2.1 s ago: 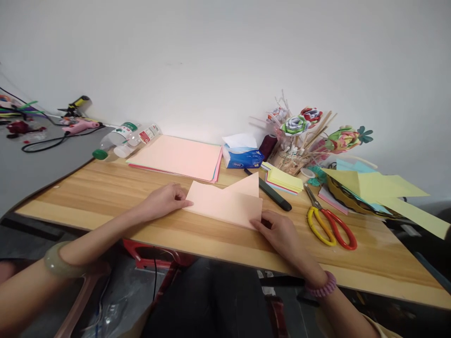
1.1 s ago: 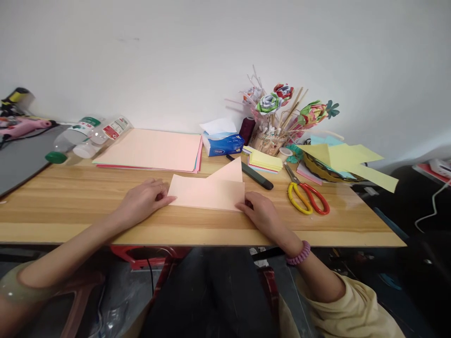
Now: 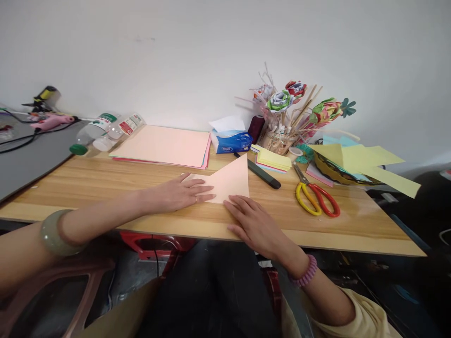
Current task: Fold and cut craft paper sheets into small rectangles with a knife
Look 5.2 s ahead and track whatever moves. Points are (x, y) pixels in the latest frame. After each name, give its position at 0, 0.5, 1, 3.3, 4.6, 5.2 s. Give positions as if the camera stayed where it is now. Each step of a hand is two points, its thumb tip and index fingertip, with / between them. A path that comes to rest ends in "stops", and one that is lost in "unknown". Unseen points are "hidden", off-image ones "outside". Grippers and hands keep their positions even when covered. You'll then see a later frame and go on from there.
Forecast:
pale pink paper sheet: (224, 184) (223, 184) (221, 186) (217, 208) (223, 203) (210, 181)
dark green utility knife: (262, 174) (262, 174) (262, 174) (262, 174) (290, 204) (307, 266)
left hand: (195, 201)/(215, 198) (194, 202)/(217, 202) (172, 197)/(196, 196) (222, 175)/(226, 168) (228, 185)/(234, 181) (250, 218)/(237, 186)
right hand: (228, 226)/(224, 203) (227, 226)/(223, 202) (242, 229)/(238, 204) (260, 244)/(258, 218) (301, 218)/(298, 213) (320, 290)/(314, 256)

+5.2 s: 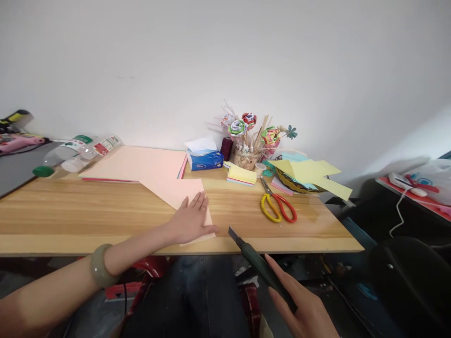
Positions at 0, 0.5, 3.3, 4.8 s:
dark green utility knife: (261, 267) (251, 276) (240, 277) (235, 262)
left hand: (218, 228)/(208, 199) (203, 253)/(214, 206) (212, 223)/(209, 201) (212, 222)/(210, 201)
right hand: (274, 289)/(266, 256) (266, 299)/(253, 269) (258, 308)/(245, 274) (252, 287)/(243, 259)

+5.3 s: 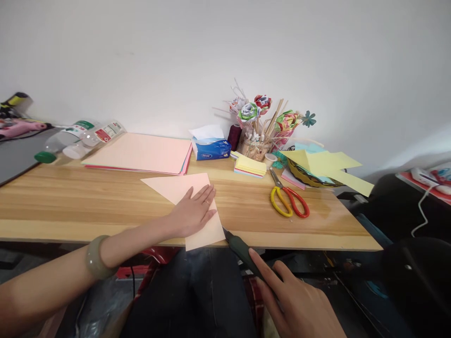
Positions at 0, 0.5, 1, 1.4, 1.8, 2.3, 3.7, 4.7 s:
dark green utility knife: (245, 255) (245, 253) (243, 249) (242, 249) (241, 245) (240, 240) (235, 212) (233, 210)
right hand: (266, 280)/(253, 251) (265, 274)/(253, 247) (265, 272)/(253, 246) (262, 272)/(251, 245) (259, 266)/(249, 240) (256, 257)/(246, 235) (247, 233)/(240, 217) (245, 234)/(238, 214)

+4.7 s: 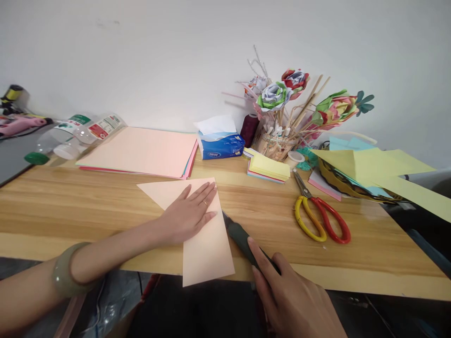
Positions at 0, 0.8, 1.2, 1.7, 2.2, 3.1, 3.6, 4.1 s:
pale pink paper sheet: hidden (204, 243) (204, 244) (205, 245) (206, 244) (200, 212) (194, 208) (194, 208)
dark green utility knife: (245, 244) (240, 230) (238, 221) (236, 210) (233, 196) (259, 190) stops
pale pink paper strip: hidden hidden hidden hidden hidden (293, 229) outside (394, 158)
right hand: (260, 270)/(251, 239) (253, 251)/(245, 224) (251, 242)/(244, 219) (247, 228)/(240, 208) (242, 211)/(237, 194) (381, 254)/(340, 254) (441, 166)/(434, 152) (343, 199)/(337, 182)

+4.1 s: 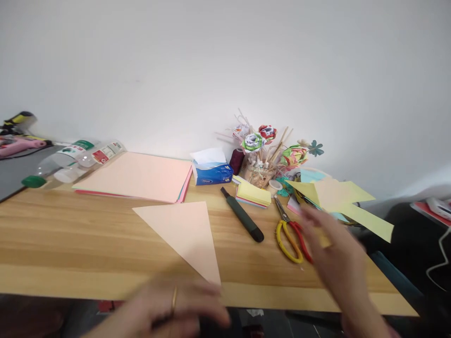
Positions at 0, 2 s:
pale pink paper sheet: (187, 232) (196, 271)
left hand: (178, 327)/(205, 303) (161, 271)/(159, 280)
right hand: (303, 223)/(300, 209) (242, 325)/(225, 312)

